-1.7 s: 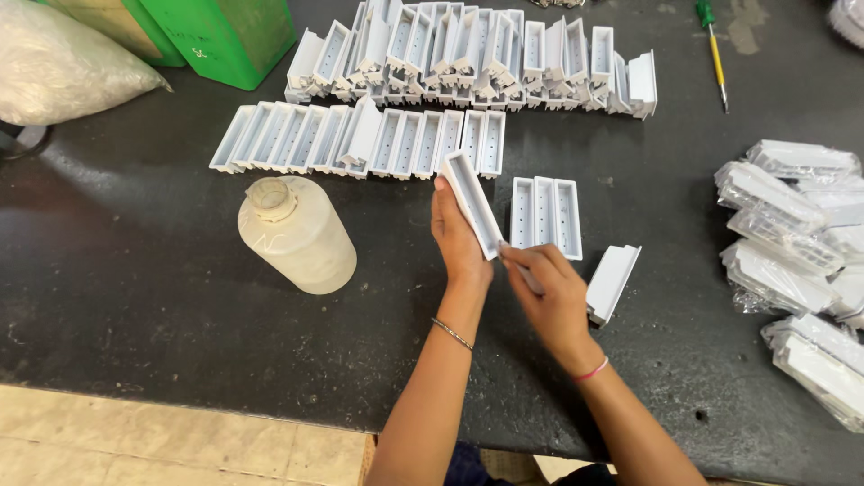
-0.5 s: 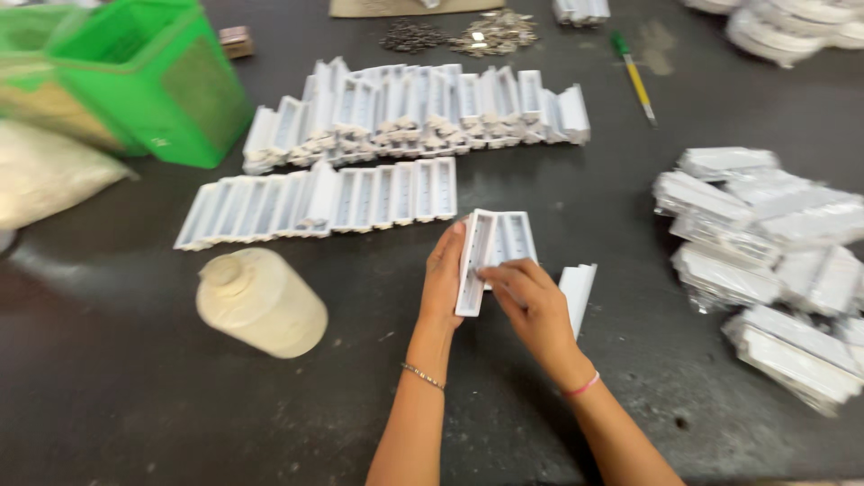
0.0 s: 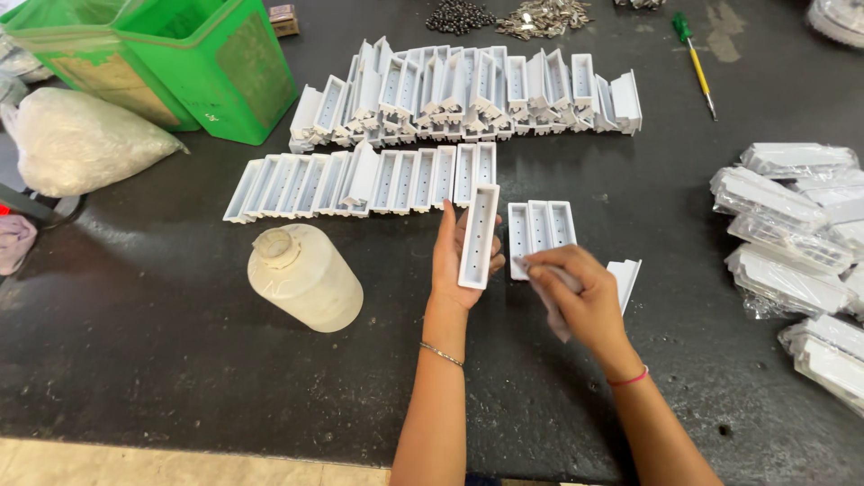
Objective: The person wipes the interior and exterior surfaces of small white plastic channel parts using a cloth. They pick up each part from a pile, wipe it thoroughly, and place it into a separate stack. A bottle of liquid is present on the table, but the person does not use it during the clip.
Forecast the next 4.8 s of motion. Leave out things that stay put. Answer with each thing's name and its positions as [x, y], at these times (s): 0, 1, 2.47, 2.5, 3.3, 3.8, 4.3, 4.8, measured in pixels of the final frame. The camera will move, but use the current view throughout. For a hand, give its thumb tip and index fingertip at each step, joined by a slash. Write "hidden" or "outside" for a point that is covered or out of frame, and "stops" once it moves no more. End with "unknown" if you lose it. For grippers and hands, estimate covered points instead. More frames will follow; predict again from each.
white plastic channel part: [478, 236] [516, 245] [579, 299] [579, 297] [513, 241] [453, 245] [442, 278] [424, 204]
small grey cloth: [555, 294] [499, 314] [614, 303] [596, 291] [647, 383] [640, 376] [633, 380] [630, 374]
left hand: [450, 207]/[488, 214] [503, 217]/[530, 221] [593, 258]/[585, 242] [590, 255]/[582, 240] [514, 217]/[497, 196] [447, 249]/[429, 211] [439, 302]/[409, 260] [429, 222]/[409, 207]
right hand: [537, 274]/[532, 262] [525, 324]/[510, 305] [607, 298]/[599, 277] [601, 306]/[592, 284] [657, 343]/[654, 331] [651, 339]/[649, 326] [645, 341]/[643, 328] [640, 338]/[639, 325]

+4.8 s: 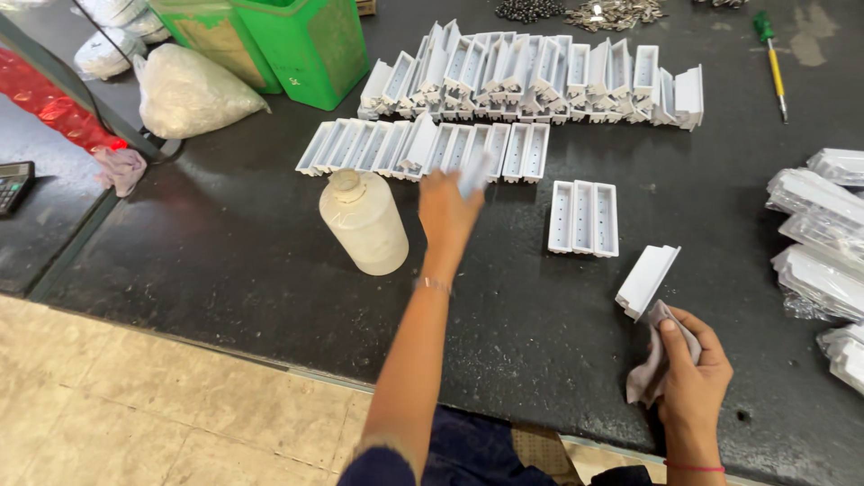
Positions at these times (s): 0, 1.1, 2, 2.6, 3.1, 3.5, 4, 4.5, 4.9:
white plastic channel part: [474, 171] [436, 143] stops
white plastic channel part: [562, 216] [562, 216] [575, 226] [608, 253] [604, 252] [606, 256] [607, 259] [606, 258] [592, 245]
small grey cloth: [653, 358] [648, 359] [648, 359] [653, 245] [652, 249] [651, 251] [658, 249] [643, 261] [586, 348]
left hand: [476, 192]/[458, 176] [539, 191]/[523, 186] [561, 192]/[584, 192] [598, 212]/[627, 208] [599, 211]/[625, 208] [600, 215]/[627, 212] [603, 214]/[628, 212] [601, 215]/[626, 212] [580, 203]/[607, 197]
right hand: [668, 323]/[669, 312] [661, 325]/[661, 313] [662, 324]/[664, 313] [636, 241]/[633, 223] [624, 264]/[618, 247] [639, 247]/[635, 230] [643, 243]/[641, 226] [629, 255]/[626, 239] [582, 326]/[579, 309]

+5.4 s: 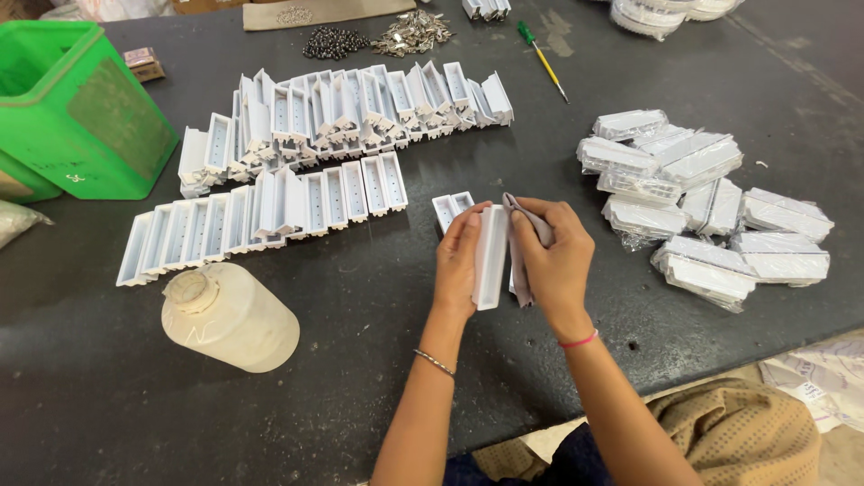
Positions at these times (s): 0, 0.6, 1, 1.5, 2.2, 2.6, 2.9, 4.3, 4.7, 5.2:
white plastic channel part: [491, 257] [481, 250] [483, 251] [462, 241] [444, 244] [465, 240] [474, 244] [468, 245] [458, 248] [450, 249]
small grey cloth: [524, 243] [520, 277] [518, 299] [515, 327] [490, 309] [484, 309] [480, 282] [499, 279] [528, 349] [548, 357]
left hand: [471, 217]/[489, 206] [465, 215]/[475, 205] [469, 217]/[478, 207] [435, 212]/[450, 201] [403, 224]/[432, 216] [429, 213]/[450, 206] [445, 213]/[463, 204] [437, 217]/[459, 210] [431, 216]/[455, 217] [426, 219]/[450, 221]
right hand: [518, 216]/[521, 202] [486, 277]/[475, 263] [488, 279]/[476, 266] [506, 325]/[496, 307] [476, 299]/[475, 284] [480, 302]/[471, 288] [475, 279]/[466, 263] [488, 276]/[479, 263] [509, 334]/[501, 325] [538, 329]/[532, 318]

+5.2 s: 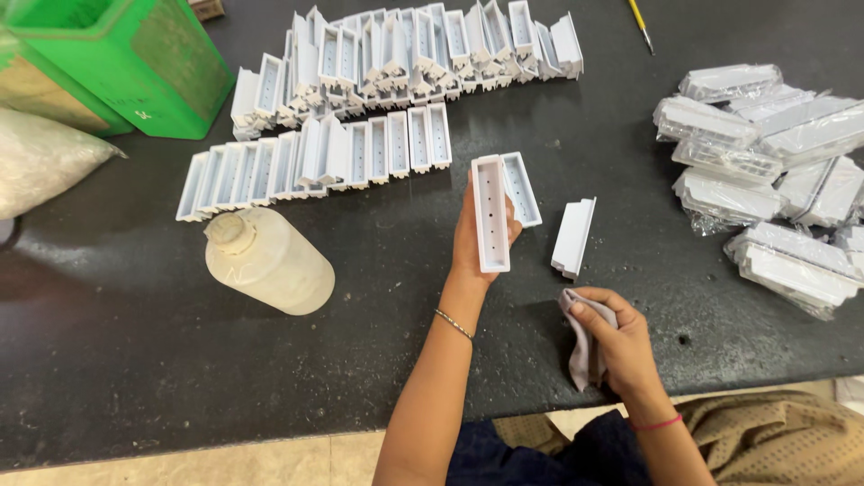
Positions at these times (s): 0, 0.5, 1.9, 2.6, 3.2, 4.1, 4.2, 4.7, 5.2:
white plastic channel part: [490, 213] [496, 210] [498, 190] [469, 188] [425, 205] [450, 189] [453, 190] [445, 189] [434, 187]
small grey cloth: [583, 337] [581, 340] [523, 237] [579, 317] stops
left hand: [468, 179]/[494, 184] [470, 184]/[485, 175] [495, 190]/[475, 161] [461, 183]/[480, 160] [423, 178]/[447, 139] [416, 169]/[434, 152] [429, 166]/[431, 148] [422, 166]/[449, 148] [411, 166]/[448, 143]
right hand: [577, 308]/[572, 294] [573, 309]/[568, 296] [530, 250]/[517, 235] [570, 289]/[569, 276] [564, 288]/[562, 275] stops

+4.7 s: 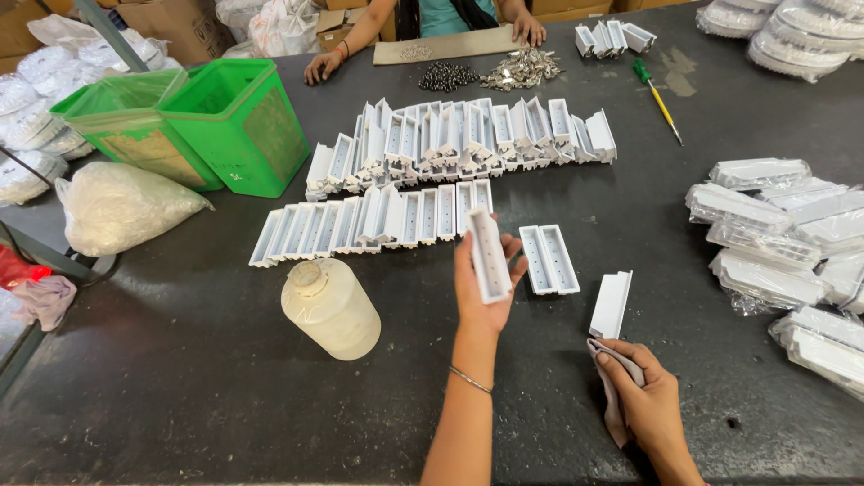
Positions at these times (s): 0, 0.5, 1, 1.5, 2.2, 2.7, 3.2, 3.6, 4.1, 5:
white plastic channel part: [489, 255] [479, 253] [562, 278] [560, 277] [506, 260] [475, 277] [469, 266] [460, 251] [390, 193] [417, 186]
small grey cloth: [616, 389] [616, 385] [625, 256] [597, 260] [614, 385] [620, 395] [619, 387] [617, 385] [616, 379] [610, 386]
left hand: [469, 234]/[494, 219] [459, 233]/[494, 215] [542, 247]/[576, 246] [544, 248]/[570, 248] [481, 243]/[505, 234] [466, 255]/[463, 253] [488, 273]/[451, 259] [471, 263]/[449, 258] [416, 199]/[403, 195] [444, 209]/[431, 186]
right hand: [603, 358]/[601, 345] [602, 354]/[601, 340] [609, 249]/[611, 233] [584, 250]/[581, 234] [600, 357]/[595, 344] [612, 363]/[609, 349] [609, 357]/[606, 343] [609, 354]/[604, 339] [608, 347]/[603, 334] [601, 353]/[597, 341]

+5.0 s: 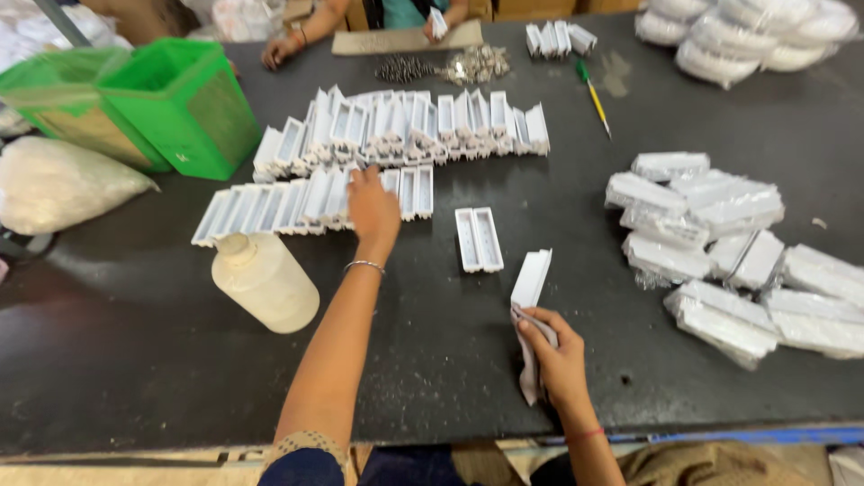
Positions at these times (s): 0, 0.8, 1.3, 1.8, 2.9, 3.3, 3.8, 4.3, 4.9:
white plastic channel part: [362, 170] [356, 193] stops
white plastic channel part: [467, 239] [447, 222] [435, 166] [431, 230] [442, 266] [454, 273] [451, 276] stops
small grey cloth: [531, 354] [531, 355] [531, 353] [532, 354] [525, 349] [478, 240] [456, 281] [434, 322] [476, 249]
left hand: [389, 193]/[376, 170] [430, 215]/[441, 213] [414, 166]/[434, 160] [418, 218]/[432, 222] [431, 238]/[462, 247] [447, 236]/[475, 250] [449, 238]/[473, 248] [440, 235]/[463, 246] [440, 234]/[468, 240]
right hand: [523, 324]/[522, 314] [524, 324]/[522, 313] [524, 322]/[521, 312] [526, 322]/[522, 312] [517, 319]/[518, 308] [466, 233]/[460, 219] [452, 272]/[439, 260] [450, 333]/[436, 323] [467, 250]/[456, 239]

